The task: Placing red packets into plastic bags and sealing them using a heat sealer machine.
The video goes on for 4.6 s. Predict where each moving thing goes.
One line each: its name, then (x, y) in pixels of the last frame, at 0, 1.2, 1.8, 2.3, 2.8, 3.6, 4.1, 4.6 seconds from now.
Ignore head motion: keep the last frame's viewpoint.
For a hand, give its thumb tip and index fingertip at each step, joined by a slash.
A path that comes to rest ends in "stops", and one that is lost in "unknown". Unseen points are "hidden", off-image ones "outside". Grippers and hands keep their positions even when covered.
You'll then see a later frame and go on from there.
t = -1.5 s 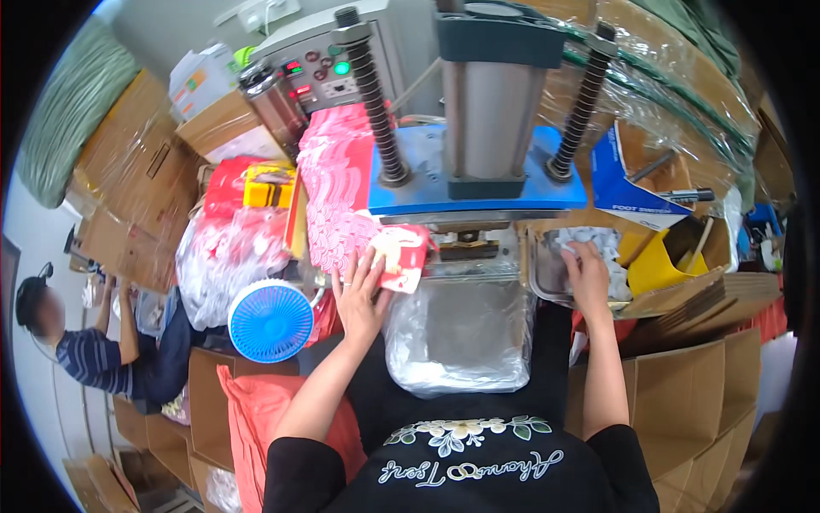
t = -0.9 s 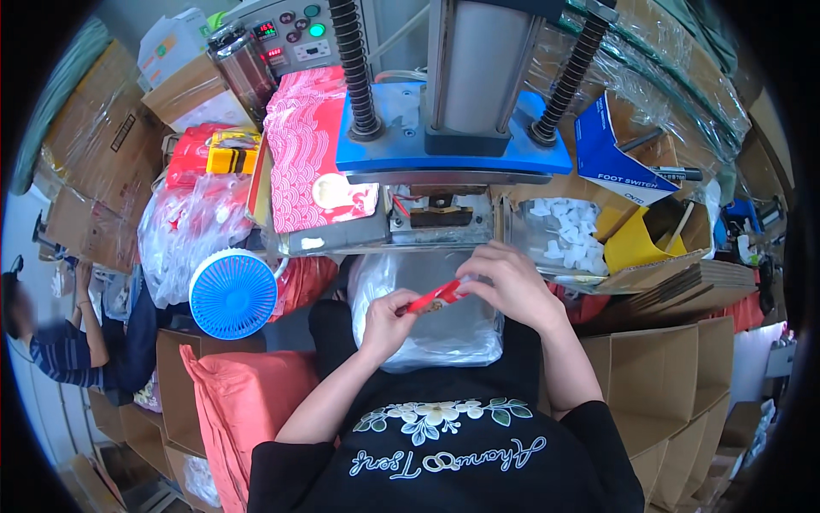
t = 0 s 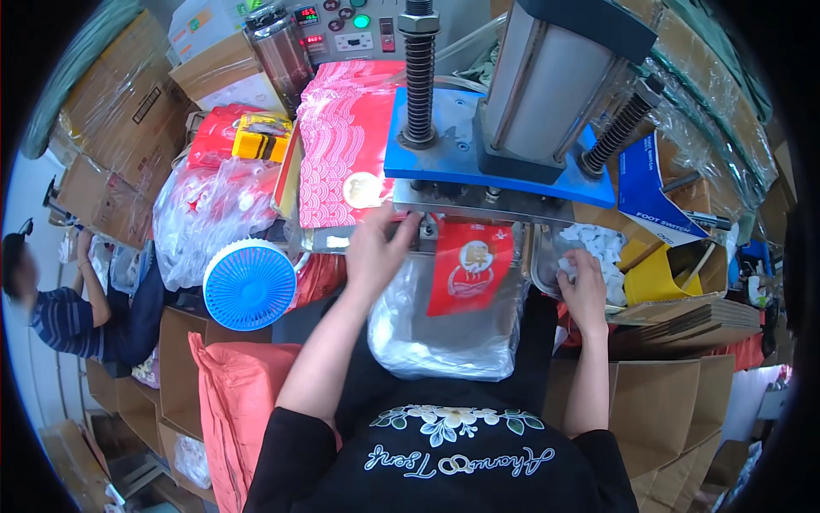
red printed pouch: (346, 195) (474, 269) (443, 315) (443, 315) (443, 315) (443, 315) (443, 315) hidden
red printed pouch: hidden (354, 194) (361, 223) (450, 294) (461, 299) (473, 278) (444, 320) (444, 320)
red printed pouch: hidden hidden hidden (355, 198) (355, 198) (355, 198) (357, 231) (444, 288)
white plastic spout: hidden hidden hidden (558, 249) (495, 291) hidden hidden hidden
white plastic spout: hidden hidden hidden hidden hidden hidden (574, 268) (495, 287)
left hand: (420, 229)/(412, 213) (462, 241)/(469, 247) (363, 257)/(361, 242) (439, 302)/(438, 300) (438, 307)/(444, 298) (457, 243)/(460, 248) (362, 256)/(360, 238) (445, 307)/(443, 303)
right hand: (568, 275)/(570, 257) (589, 264)/(601, 254) (566, 263)/(575, 252) (559, 253)/(566, 237) (507, 296)/(506, 283) (542, 275)/(546, 264) (573, 252)/(575, 247) (504, 287)/(501, 274)

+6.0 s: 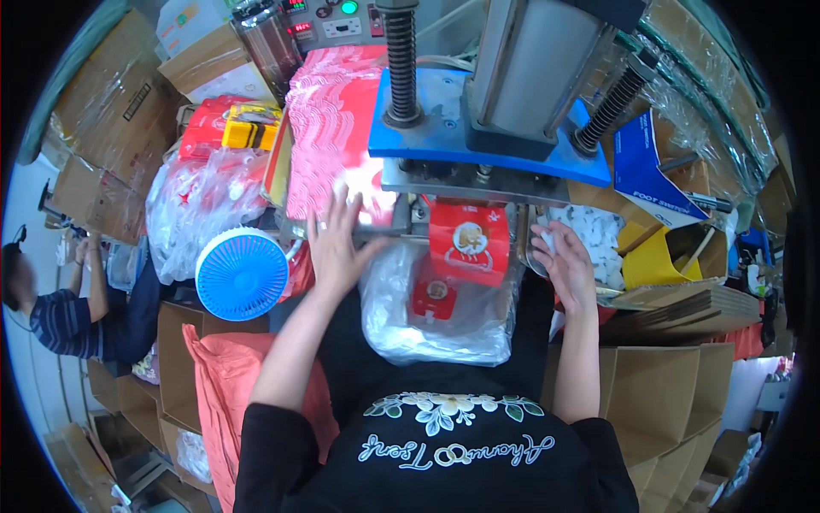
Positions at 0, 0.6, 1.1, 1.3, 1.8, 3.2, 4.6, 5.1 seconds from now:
red printed pouch: (343, 195) (446, 290) (471, 253) (464, 253) (468, 248) (468, 248) hidden hidden
red printed pouch: hidden (347, 197) (347, 197) (347, 197) (383, 234) (469, 241) stops
red printed pouch: hidden hidden hidden hidden (339, 181) (354, 214) (468, 254) (468, 238)
red printed pouch: hidden hidden hidden hidden hidden hidden (345, 179) (356, 211)
white plastic spout: (547, 240) (471, 280) hidden hidden hidden hidden hidden hidden
white plastic spout: hidden hidden hidden (545, 223) (523, 240) hidden hidden hidden
left hand: (373, 229)/(356, 194) (435, 300)/(436, 293) (456, 221)/(460, 232) (452, 225)/(446, 225) (379, 258)/(380, 252) (358, 245)/(354, 235) (451, 225)/(459, 232) (363, 246)/(358, 226)
right hand: (560, 231)/(550, 222) (467, 287)/(464, 271) (551, 226)/(552, 211) (548, 235)/(548, 214) (523, 249)/(533, 235) (573, 247)/(576, 232) (547, 248)/(545, 232) (549, 243)/(547, 228)

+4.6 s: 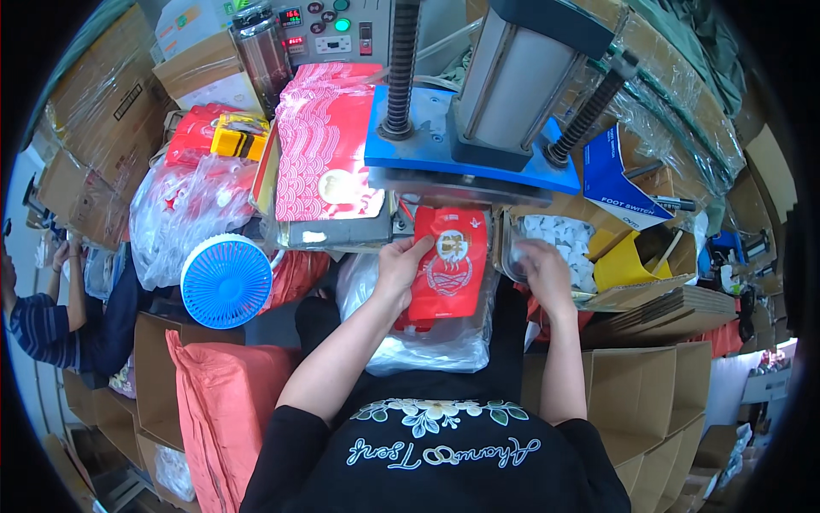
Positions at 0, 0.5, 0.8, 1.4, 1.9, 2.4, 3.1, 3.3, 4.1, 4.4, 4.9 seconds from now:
red printed pouch: (329, 191) (340, 222) (403, 270) (451, 266) (444, 260) (444, 260) hidden hidden hidden hidden hidden
red printed pouch: hidden hidden (329, 197) (329, 197) (335, 225) (420, 304) (441, 266) (447, 255) hidden hidden hidden
red printed pouch: hidden hidden hidden hidden hidden (330, 191) (330, 191) (328, 199) (436, 279) (447, 262) (446, 258)
red printed pouch: hidden hidden hidden hidden hidden hidden hidden hidden (330, 196) (330, 196) (334, 218)
white plastic spout: hidden (520, 251) (475, 270) (449, 206) hidden hidden hidden hidden hidden hidden hidden
white plastic spout: hidden hidden hidden hidden (548, 247) (452, 292) hidden hidden hidden hidden hidden
white plastic spout: hidden hidden hidden hidden hidden hidden hidden (529, 225) (447, 229) hidden hidden
left hand: (430, 236)/(437, 243) (346, 256)/(341, 237) (397, 296)/(402, 285) (433, 242)/(436, 244) (345, 247)/(338, 221) (410, 309)/(410, 302) (422, 230)/(417, 230) (361, 239)/(337, 200) (423, 269)/(423, 272) (431, 236)/(435, 240) (340, 252)/(339, 242)
right hand: (521, 257)/(519, 242) (523, 252)/(521, 238) (481, 280)/(477, 264) (546, 251)/(550, 238) (545, 251)/(546, 240) (455, 295)/(453, 279) (528, 241)/(529, 237) (532, 240)/(533, 234) (487, 244)/(488, 234) (540, 240)/(543, 230) (526, 241)/(527, 229)

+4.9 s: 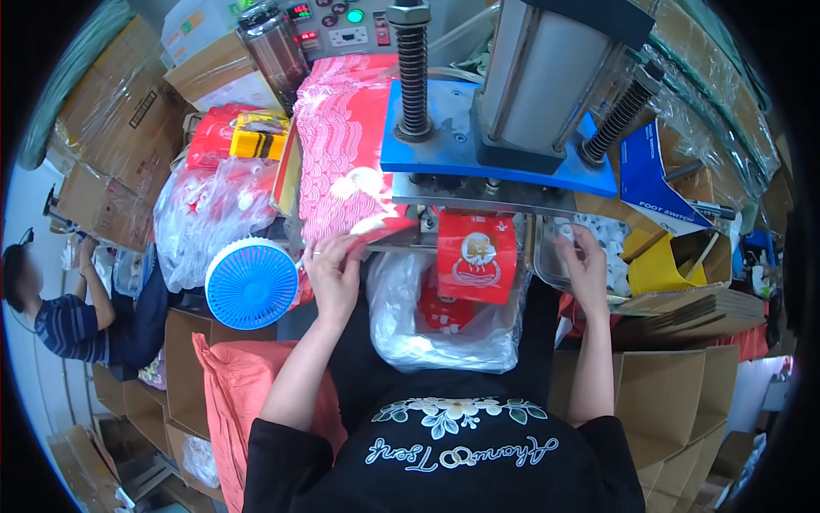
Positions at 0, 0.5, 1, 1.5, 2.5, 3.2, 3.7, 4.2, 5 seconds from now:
red printed pouch: (359, 218) (456, 284) (473, 263) (478, 263) hidden hidden hidden hidden hidden
red printed pouch: hidden (353, 190) (353, 190) (377, 239) (469, 282) (477, 258) (477, 258) hidden hidden
red printed pouch: hidden hidden hidden (353, 190) (353, 190) (363, 219) (444, 286) (479, 269) (478, 260)
red printed pouch: hidden hidden hidden hidden hidden hidden (355, 187) (355, 187) (399, 243)
white plastic spout: (565, 232) (480, 267) hidden hidden hidden hidden hidden hidden hidden
white plastic spout: hidden hidden (554, 223) (536, 243) (484, 221) hidden hidden hidden hidden
white plastic spout: hidden hidden hidden hidden hidden (566, 227) (495, 286) (479, 203) hidden
left hand: (366, 251)/(365, 241) (447, 293)/(447, 290) (459, 231)/(459, 234) (382, 264)/(385, 256) (467, 266)/(467, 269) (379, 248)/(363, 217) (436, 302)/(440, 291) (457, 242)/(463, 246) (398, 269)/(400, 259)
right hand: (559, 240)/(560, 227) (484, 279)/(474, 257) (556, 229)/(561, 216) (531, 255)/(532, 239) (526, 250)/(529, 228) (566, 239)/(568, 225) (497, 292)/(499, 278) (569, 232)/(575, 218) (529, 256)/(536, 241)

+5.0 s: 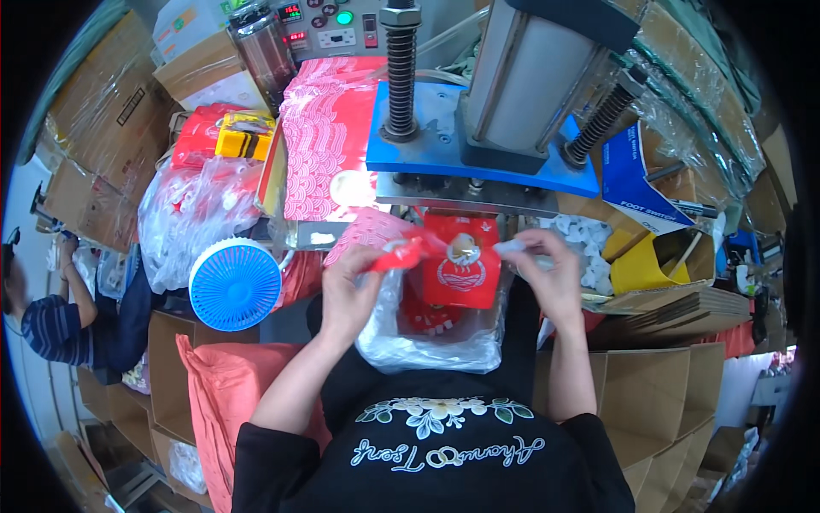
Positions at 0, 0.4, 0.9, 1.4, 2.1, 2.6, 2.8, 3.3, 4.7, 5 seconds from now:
red printed pouch: (382, 244) (446, 302) (465, 270) (465, 270) (428, 313) (426, 322) (420, 328) (337, 318) hidden hidden
white plastic spout: (510, 246) (472, 263) hidden hidden hidden hidden hidden hidden hidden hidden
left hand: (381, 270)/(383, 259) (431, 286)/(432, 286) (444, 242)/(450, 245) (452, 244)/(459, 250) (415, 287)/(421, 287) (413, 298)/(419, 300) (407, 304)/(411, 305) (314, 307)/(320, 301) (333, 284)/(327, 279) (212, 212)/(208, 208)
right hand: (511, 256)/(518, 242) (475, 271)/(476, 250) (538, 233)/(545, 217) (539, 231)/(542, 229) (456, 259)/(449, 213) (525, 230)/(525, 221) (507, 207)/(503, 200) (514, 207)/(512, 200) (546, 233)/(547, 223) (541, 234)/(541, 225)

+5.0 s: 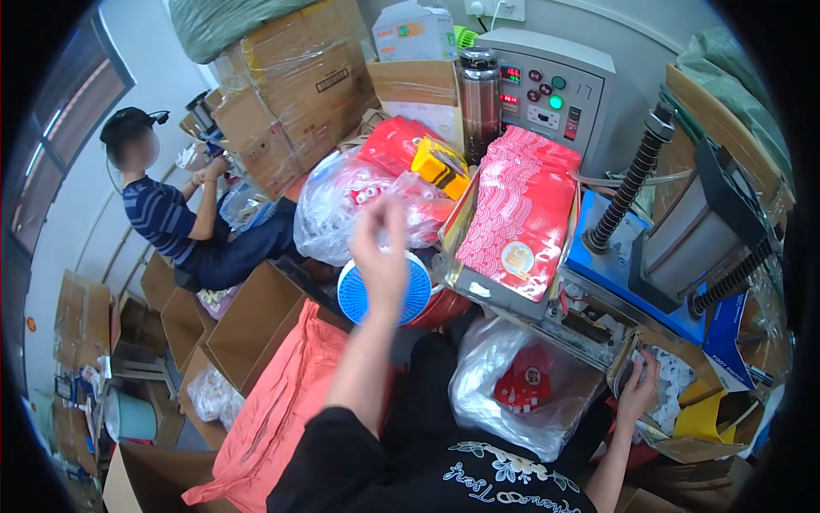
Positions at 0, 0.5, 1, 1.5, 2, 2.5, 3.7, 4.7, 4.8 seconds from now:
red printed pouch: hidden hidden hidden (380, 195) (329, 157) (547, 390) (531, 403) hidden hidden
red printed pouch: (505, 256) (505, 256) (505, 256) (505, 256) (505, 256) (505, 256) (550, 384) (578, 355) (578, 355)
red printed pouch: hidden hidden hidden hidden hidden hidden (515, 257) (508, 279) (501, 281)
white plastic spout: hidden hidden hidden hidden hidden (634, 357) (575, 375) hidden hidden
left hand: (401, 220)/(396, 214) (388, 226)/(389, 222) (405, 208)/(403, 202) (406, 211)/(406, 209) (308, 150)/(306, 141) (528, 366)/(531, 352) (534, 382)/(533, 378) (518, 316)/(519, 281) (512, 317)/(514, 297)
right hand: (642, 361)/(644, 353) (640, 360)/(642, 352) (640, 360)/(642, 352) (639, 358)/(642, 351) (638, 359)/(641, 351) (638, 360)/(641, 352) (576, 374)/(579, 366) (660, 365)/(658, 352) (660, 366)/(658, 356)

